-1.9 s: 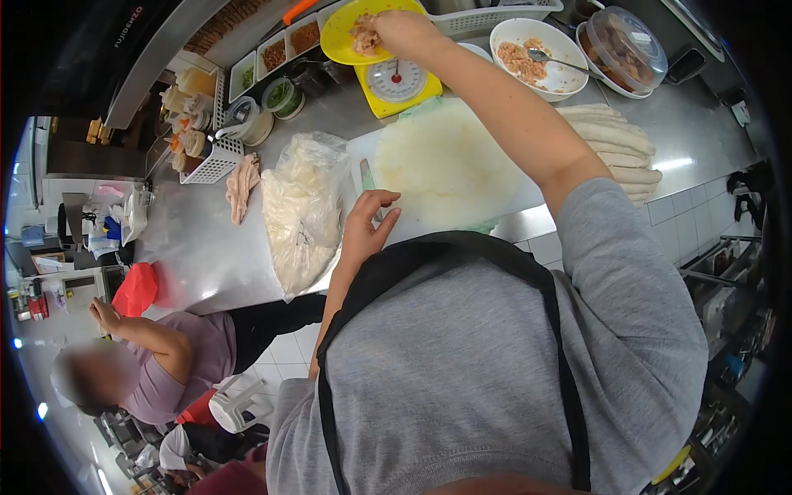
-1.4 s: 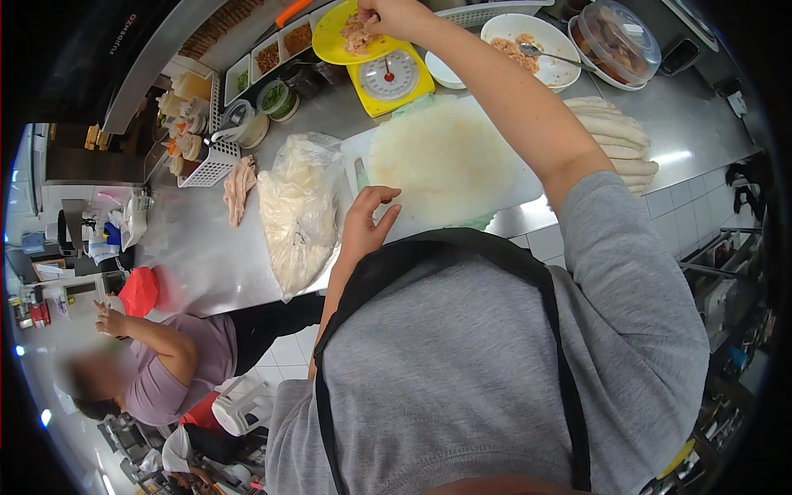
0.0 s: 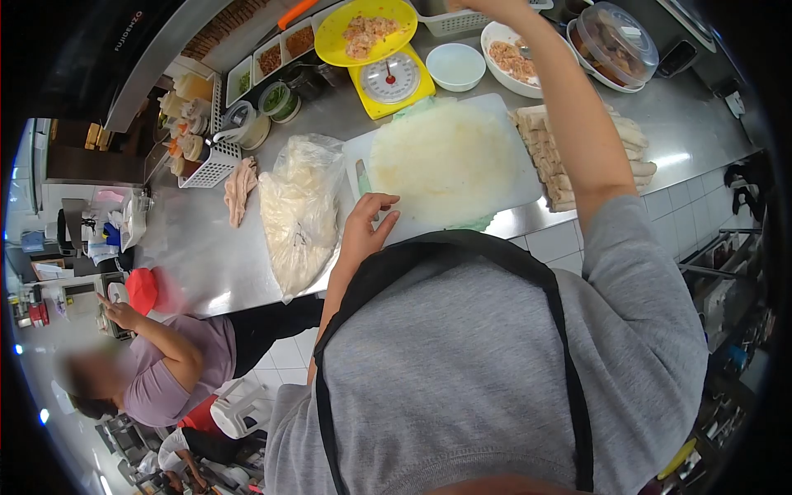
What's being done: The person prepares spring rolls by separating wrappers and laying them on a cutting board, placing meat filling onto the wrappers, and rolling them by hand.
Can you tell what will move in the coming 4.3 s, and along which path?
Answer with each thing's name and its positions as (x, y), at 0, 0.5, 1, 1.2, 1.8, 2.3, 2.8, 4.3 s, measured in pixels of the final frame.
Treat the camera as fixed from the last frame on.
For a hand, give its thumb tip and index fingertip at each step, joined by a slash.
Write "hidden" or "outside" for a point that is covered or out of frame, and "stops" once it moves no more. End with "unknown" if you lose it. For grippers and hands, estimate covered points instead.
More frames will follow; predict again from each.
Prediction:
portion of pink minced meat filling: (368, 35) (368, 35) (362, 51) (381, 55) (445, 163) (449, 161) (446, 164) (446, 172)
left hand: (397, 212)/(396, 197) (401, 208)/(401, 193) (387, 156)/(384, 141) (380, 148)/(378, 134) (355, 38)/(350, 27) (391, 72)/(395, 63) (448, 180)/(448, 168) (440, 184)/(437, 148)
right hand: outside (393, 27)/outside (369, 72)/(355, 46) (393, 69)/(373, 50) (464, 179)/(449, 153) (498, 141)/(492, 127) (461, 174)/(457, 163) (461, 176)/(448, 155)

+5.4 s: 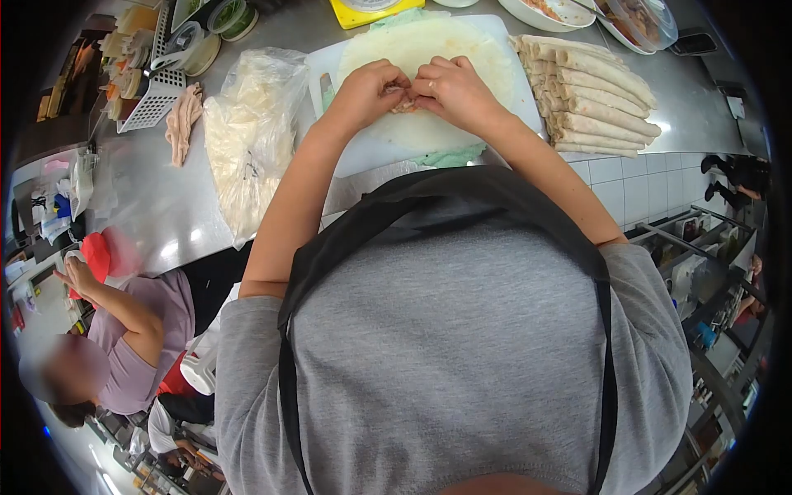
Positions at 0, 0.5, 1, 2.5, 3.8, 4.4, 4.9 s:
portion of pink minced meat filling: (406, 100) (408, 98) (448, 88) (452, 90) (441, 93) (432, 94) (428, 97)
left hand: (402, 92)/(404, 82) (398, 93)/(399, 76) (447, 103)/(450, 67) (480, 88)/(480, 55) (445, 100)/(441, 51) (402, 111)/(393, 57) (383, 105)/(383, 96)
right hand: (420, 102)/(415, 94) (424, 103)/(418, 89) (462, 93)/(458, 69) (493, 84)/(493, 64) (457, 98)/(453, 77) (467, 102)/(461, 75) (401, 97)/(398, 93)

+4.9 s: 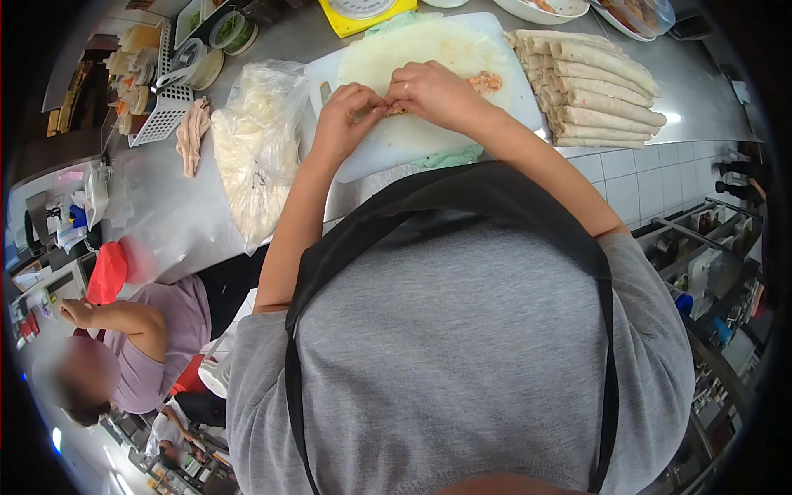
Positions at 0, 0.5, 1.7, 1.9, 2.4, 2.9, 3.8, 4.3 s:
portion of pink minced meat filling: (423, 99) (426, 99) (422, 101) (425, 97) (436, 96) (443, 93) stops
left hand: (381, 110)/(380, 101) (381, 116)/(368, 71) (393, 109)/(387, 75) (400, 115)/(390, 72) (432, 97)/(431, 59) (437, 102)/(436, 61) (485, 94)/(477, 40) (451, 102)/(447, 55)
right hand: (397, 102)/(394, 97) (395, 109)/(390, 93) (410, 107)/(406, 86) (418, 108)/(414, 87) (448, 93)/(448, 84) (474, 86)/(474, 79) (494, 91)/(490, 70) (490, 89)/(476, 72)

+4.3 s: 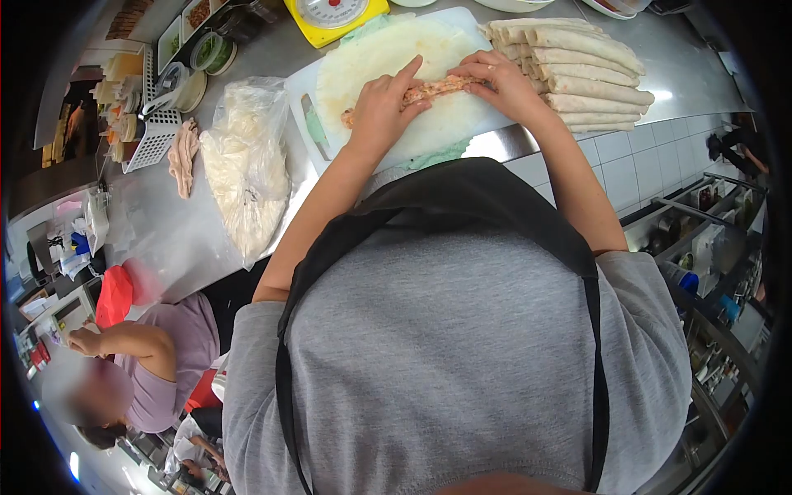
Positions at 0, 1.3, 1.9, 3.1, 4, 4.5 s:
portion of pink minced meat filling: (421, 93) (402, 102) stops
left hand: (430, 102)/(421, 55) (397, 110)/(380, 68) (393, 112)/(377, 70) (352, 127)/(348, 113) (349, 127)/(328, 87) (389, 110)/(384, 102)
right hand: (468, 85)/(453, 69) (420, 93)/(411, 85) (407, 110)/(396, 91) (368, 122)/(363, 114) (397, 112)/(389, 94) (415, 96)/(414, 88)

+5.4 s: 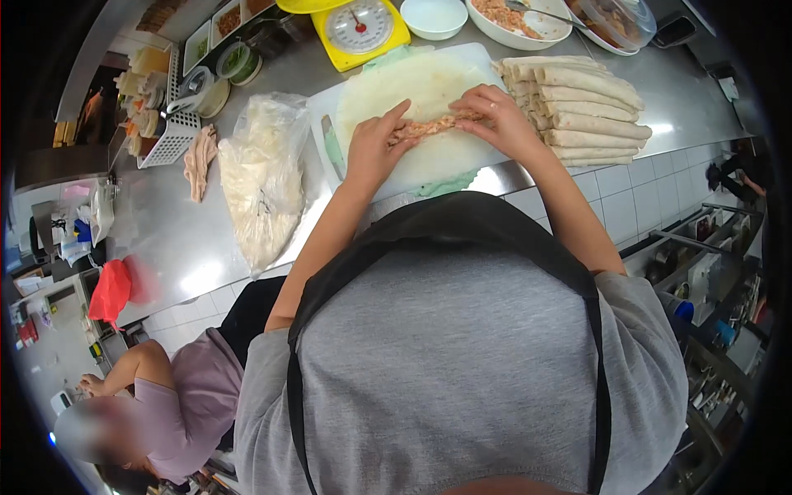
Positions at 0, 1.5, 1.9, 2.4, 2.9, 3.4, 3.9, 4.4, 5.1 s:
portion of pink minced meat filling: (428, 126) (436, 124) (411, 132) (411, 131) (427, 128) (423, 128) (423, 126) (420, 124) hidden
thin round spring roll wrapper: (421, 116) (421, 116) (421, 116) (421, 116) (421, 116) (420, 119) (419, 107) (416, 101) (415, 93)
left hand: (415, 141)/(408, 97) (417, 139)/(408, 89) (384, 148)/(369, 102) (376, 153)/(357, 108) (389, 147)/(372, 105) (388, 178)/(379, 150) (382, 137)/(377, 131) (391, 123)/(377, 90) (420, 127)/(417, 93)
right hand: (460, 122)/(455, 100) (493, 116)/(480, 102) (413, 138)/(401, 115) (411, 141)/(402, 125) (479, 123)/(476, 100) (478, 131)/(478, 95) (465, 143)/(462, 127) (445, 100)/(450, 94) (430, 127)/(422, 104)

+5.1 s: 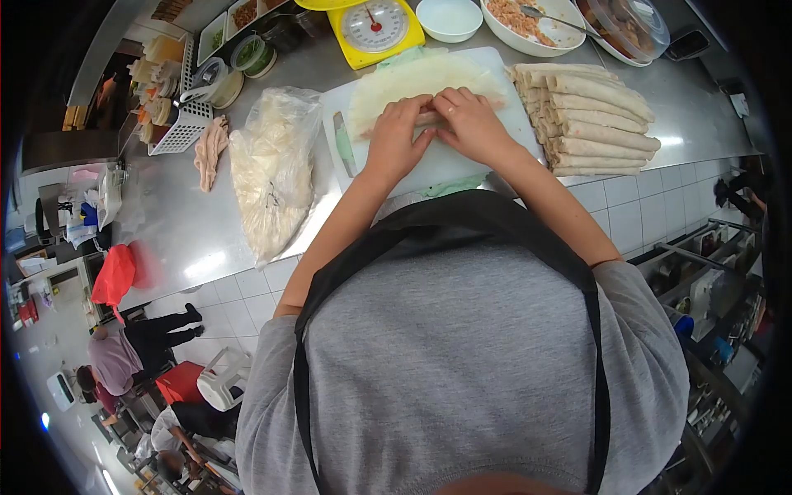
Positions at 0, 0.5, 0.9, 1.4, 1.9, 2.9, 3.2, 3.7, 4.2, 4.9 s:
thin round spring roll wrapper: (427, 94) (428, 96) (427, 98) (430, 99) (429, 100) (427, 101) (428, 99) (427, 99) (429, 101) (427, 113)
left hand: (431, 129)/(430, 95) (413, 137)/(415, 98) (395, 144)/(392, 110) (398, 144)/(394, 107) (457, 124)/(455, 78) (421, 135)/(423, 82) (408, 143)/(405, 88) (385, 150)/(373, 100) (401, 140)/(399, 102) (420, 147)/(422, 104)
right hand: (441, 128)/(433, 105) (440, 135)/(432, 112) (415, 140)/(406, 117) (491, 119)/(485, 94) (472, 122)/(467, 107) (431, 127)/(427, 110) (419, 137)/(415, 117) (484, 124)/(481, 103) (476, 121)/(477, 105) (448, 140)/(444, 126)

